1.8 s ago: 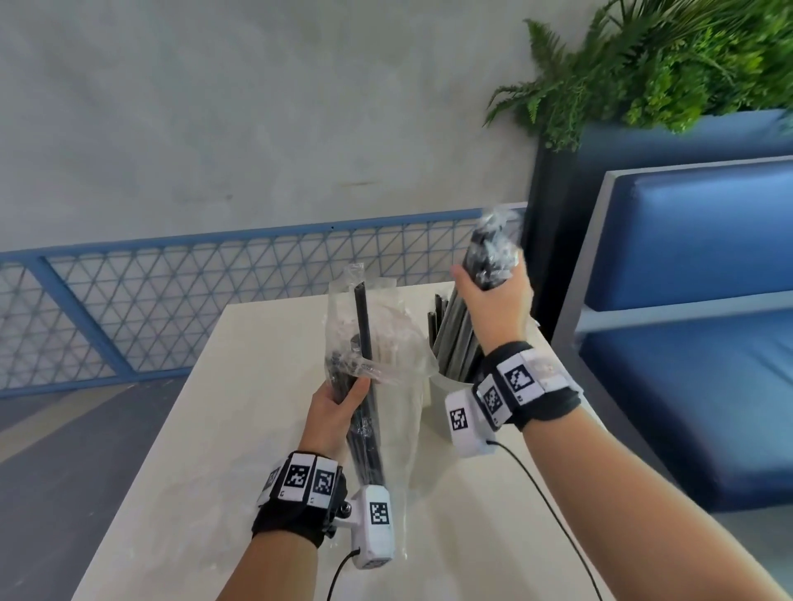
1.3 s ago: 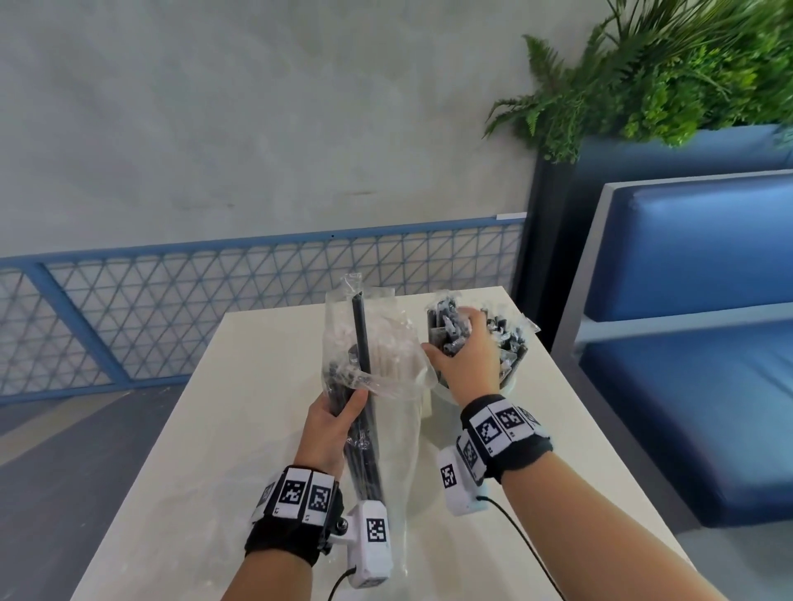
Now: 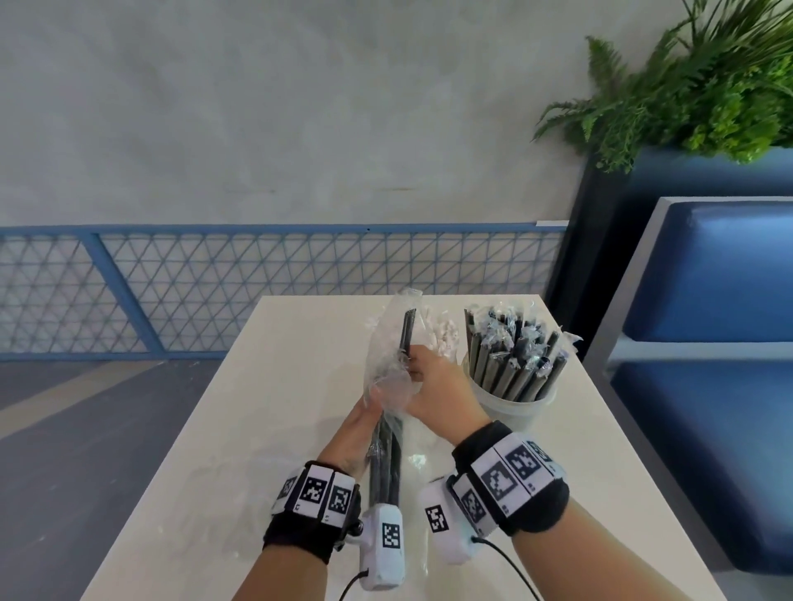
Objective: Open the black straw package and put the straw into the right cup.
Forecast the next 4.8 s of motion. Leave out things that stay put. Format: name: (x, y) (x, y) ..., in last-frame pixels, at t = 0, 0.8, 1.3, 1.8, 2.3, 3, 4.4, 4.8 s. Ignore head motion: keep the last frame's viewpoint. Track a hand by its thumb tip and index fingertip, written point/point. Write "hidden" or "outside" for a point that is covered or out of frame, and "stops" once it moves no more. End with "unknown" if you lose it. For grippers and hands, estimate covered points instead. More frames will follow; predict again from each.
bunch of wrapped black straws: (390, 427) (415, 426) (414, 424) (393, 423) (398, 441) (410, 432) (439, 349) (531, 295)
clear plastic black-straw package: (396, 403) (395, 413) (395, 459) (366, 466) (363, 460) (377, 468) (401, 393) (407, 407)
left hand: (393, 379)/(408, 395) (372, 368)/(380, 376) (349, 323)/(353, 311) (339, 364)/(345, 340) (325, 356)/(323, 319) (333, 353)/(324, 322) (408, 443)/(394, 409) (408, 442)/(393, 418)
right hand: (369, 392)/(393, 356) (390, 371)/(399, 359) (381, 395)/(387, 377) (366, 416)/(369, 401) (358, 408)/(365, 401) (375, 382)/(381, 361) (438, 296)/(455, 274) (523, 258)/(524, 256)

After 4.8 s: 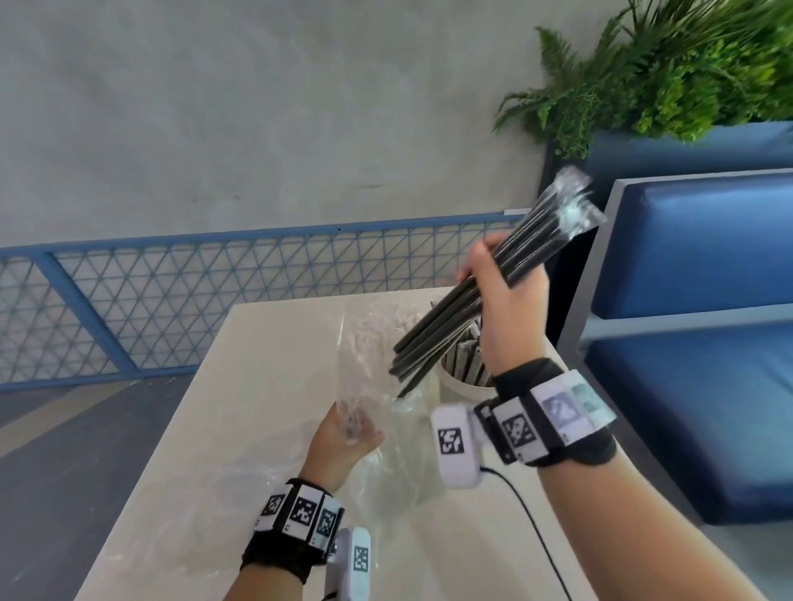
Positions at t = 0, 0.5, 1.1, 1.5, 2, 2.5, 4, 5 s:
bunch of wrapped black straws: (486, 283) (509, 271) (499, 295) (500, 308) (477, 316) (476, 335) (489, 342) (489, 342)
clear plastic black-straw package: (382, 403) (357, 404) (355, 398) (368, 389) (374, 381) (356, 395) (286, 494) (277, 498)
left hand: (385, 436)/(369, 415) (360, 425)/(350, 406) (376, 414)/(358, 390) (380, 416)/(367, 380) (394, 414)/(379, 379) (371, 432)/(362, 400) (224, 460)/(220, 475) (204, 471)/(199, 485)
right hand: (475, 247)/(476, 245) (489, 241)/(500, 227) (480, 272)/(487, 273) (481, 293)/(482, 299) (455, 313)/(464, 311) (454, 338)/(474, 312) (368, 469)/(365, 468) (309, 549)/(321, 499)

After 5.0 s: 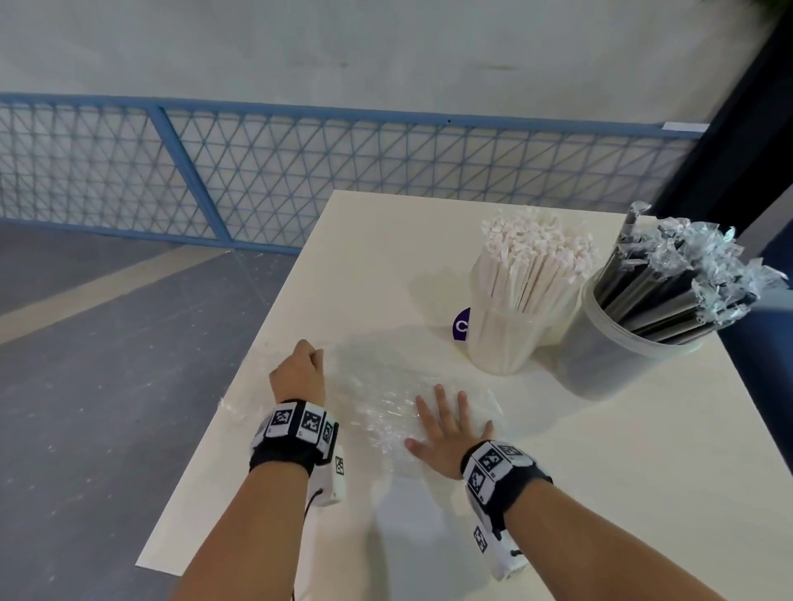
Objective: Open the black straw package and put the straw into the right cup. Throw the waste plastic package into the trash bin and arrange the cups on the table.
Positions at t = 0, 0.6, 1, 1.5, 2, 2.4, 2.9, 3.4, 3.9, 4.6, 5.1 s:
bunch of wrapped black straws: (669, 283) (669, 283) (669, 283) (669, 283) (662, 281) (699, 254) (670, 287) (667, 285) (667, 296) stops
clear plastic black-straw package: (390, 394) (390, 397) (402, 397) (435, 372) (435, 372) (435, 372) (435, 372) (435, 372) (435, 372) (366, 379) (365, 374)
empty clear plastic package: (260, 390) (260, 390) (260, 390) (260, 390) (260, 390) (260, 390) (260, 390) (260, 390) (260, 390) (260, 390) (336, 346)
left hand: (318, 350)/(314, 361) (426, 437)/(409, 382) (428, 441)/(409, 383) (702, 362)/(625, 242) (664, 345)/(628, 230) (717, 269)/(673, 192) (681, 298)/(653, 216) (677, 280)/(649, 226) (665, 317)/(633, 249) (406, 417)/(393, 363) (347, 392)/(275, 377)
right hand: (407, 443)/(419, 401) (432, 453)/(441, 391) (449, 465)/(471, 385) (664, 352)/(741, 325) (640, 321)/(695, 259) (705, 243)/(767, 195) (674, 261)/(705, 208) (673, 268)/(714, 230) (739, 296)/(788, 271) (414, 395)/(420, 352) (419, 375)/(418, 377)

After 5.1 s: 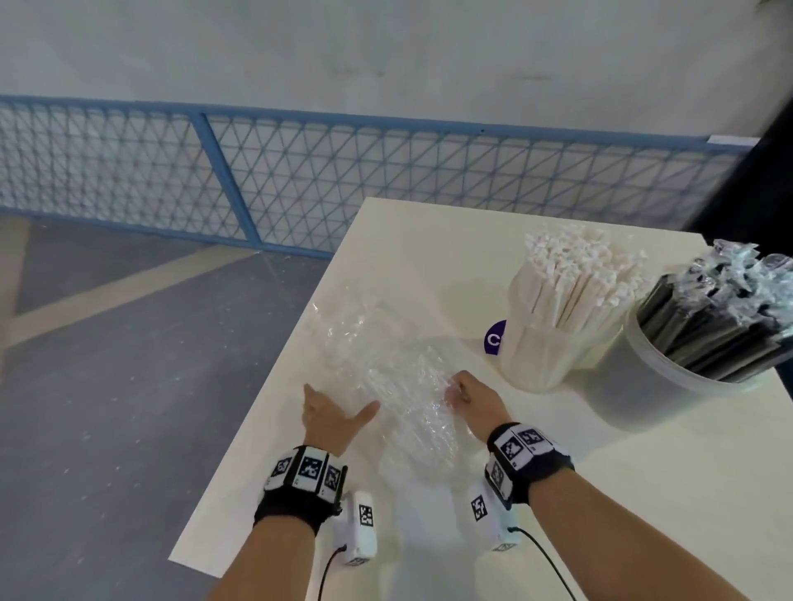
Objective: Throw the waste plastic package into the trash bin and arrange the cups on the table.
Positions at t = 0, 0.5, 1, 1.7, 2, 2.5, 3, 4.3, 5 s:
clear plastic black-straw package: (396, 384) (406, 386) (420, 377) (445, 418) (455, 465) (570, 566) hidden hidden hidden
empty clear plastic package: (365, 353) (393, 345) (423, 340) (432, 363) (436, 400) (530, 490) hidden hidden hidden
left hand: (378, 401)/(306, 381) (395, 387)/(383, 390) (388, 382)/(389, 368) (386, 420)/(393, 381) (408, 464)/(396, 449) (502, 469)/(508, 464) unknown
right hand: (450, 389)/(449, 390) (446, 391)/(448, 398) (441, 369)/(448, 353) (486, 412)/(475, 374) (501, 447)/(484, 437) (612, 476)/(584, 474) unknown

